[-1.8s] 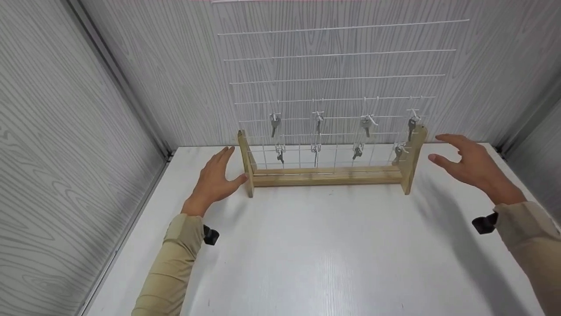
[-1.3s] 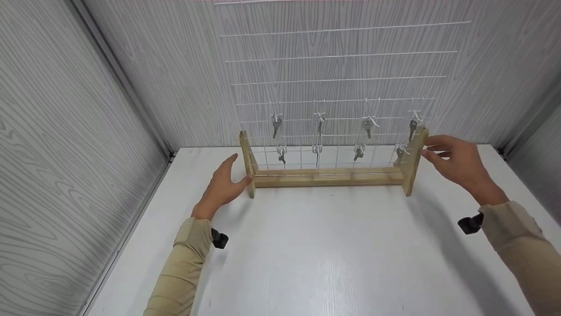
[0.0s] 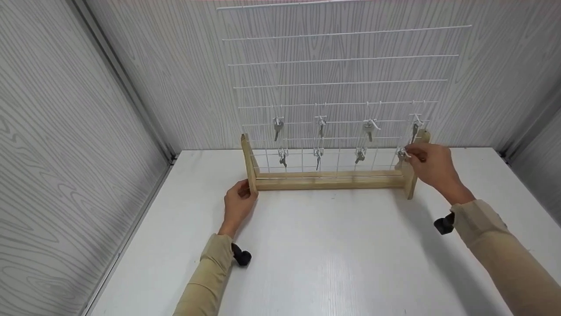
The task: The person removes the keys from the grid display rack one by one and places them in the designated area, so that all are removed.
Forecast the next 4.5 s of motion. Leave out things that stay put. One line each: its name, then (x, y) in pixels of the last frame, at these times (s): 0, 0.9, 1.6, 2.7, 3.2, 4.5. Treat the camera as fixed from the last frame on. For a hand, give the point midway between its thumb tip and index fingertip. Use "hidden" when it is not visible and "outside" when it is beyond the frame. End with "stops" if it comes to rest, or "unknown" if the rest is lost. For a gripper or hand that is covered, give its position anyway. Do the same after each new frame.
silver metal key: (401, 157) (402, 160) (405, 162) (408, 169) (396, 172) (343, 176)
right hand: (403, 148) (403, 148) (406, 149) (406, 161) (396, 160) (343, 163)

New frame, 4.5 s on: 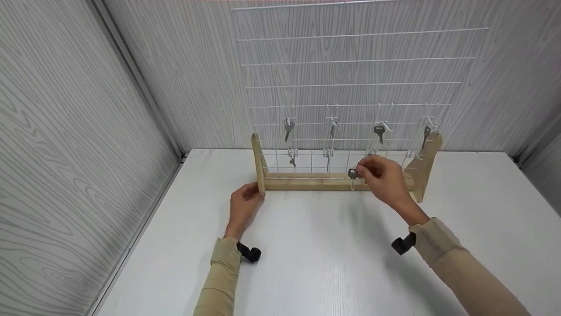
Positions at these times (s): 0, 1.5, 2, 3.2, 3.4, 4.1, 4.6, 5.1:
silver metal key: (352, 177) (310, 193) (300, 199) (298, 210) stops
right hand: (353, 164) (308, 178) (299, 186) (297, 198) (298, 198) (297, 199) (304, 194) (327, 187)

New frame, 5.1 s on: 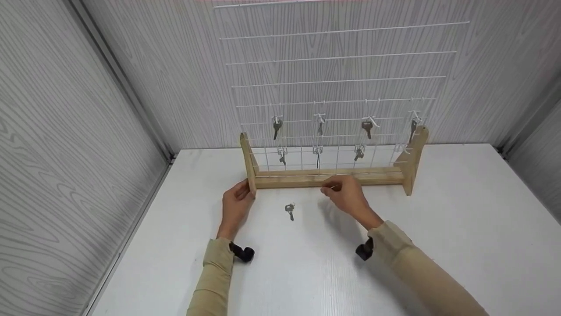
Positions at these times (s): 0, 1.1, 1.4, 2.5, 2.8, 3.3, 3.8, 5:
silver metal key: (359, 154) (359, 154) (359, 154) (358, 154) (359, 154) (359, 156) (363, 158) (371, 163)
right hand: (318, 184) (361, 156) (361, 148) (360, 143) (361, 143) (360, 145) (364, 146) (371, 151)

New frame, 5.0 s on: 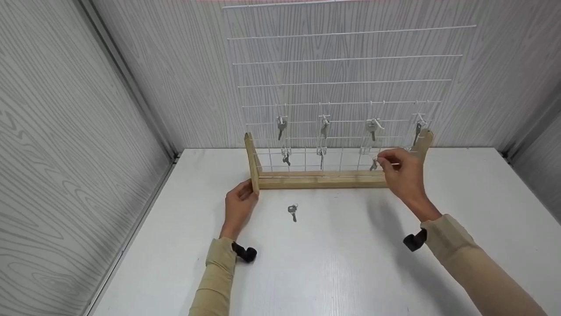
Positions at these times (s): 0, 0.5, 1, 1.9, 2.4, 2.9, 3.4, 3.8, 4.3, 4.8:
silver metal key: (374, 165) (373, 170) (370, 173) (354, 182) (339, 186) (325, 195) (315, 201) (310, 204) (304, 209) (303, 210)
right hand: (375, 153) (371, 159) (368, 164) (353, 168) (337, 172) (322, 182) (313, 188) (307, 191) (302, 195) (301, 197)

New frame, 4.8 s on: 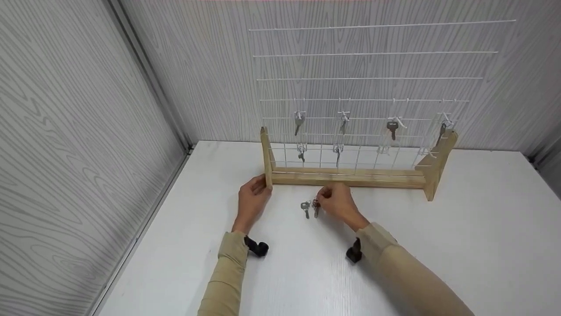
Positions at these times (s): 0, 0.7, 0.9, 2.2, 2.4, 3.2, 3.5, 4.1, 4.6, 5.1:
right hand: (314, 193) (313, 194) (314, 192) (335, 162) (337, 156) (338, 145) (338, 146) stops

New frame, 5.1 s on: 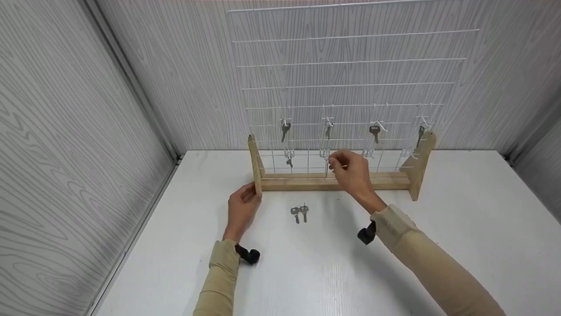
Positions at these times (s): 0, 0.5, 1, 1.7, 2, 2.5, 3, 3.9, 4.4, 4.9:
silver metal key: (327, 168) (330, 167) (328, 171) (322, 182) (320, 191) (315, 202) (314, 209) stops
right hand: (326, 155) (327, 155) (328, 159) (322, 169) (318, 177) (313, 188) (312, 196) (311, 196) (312, 190) (304, 177)

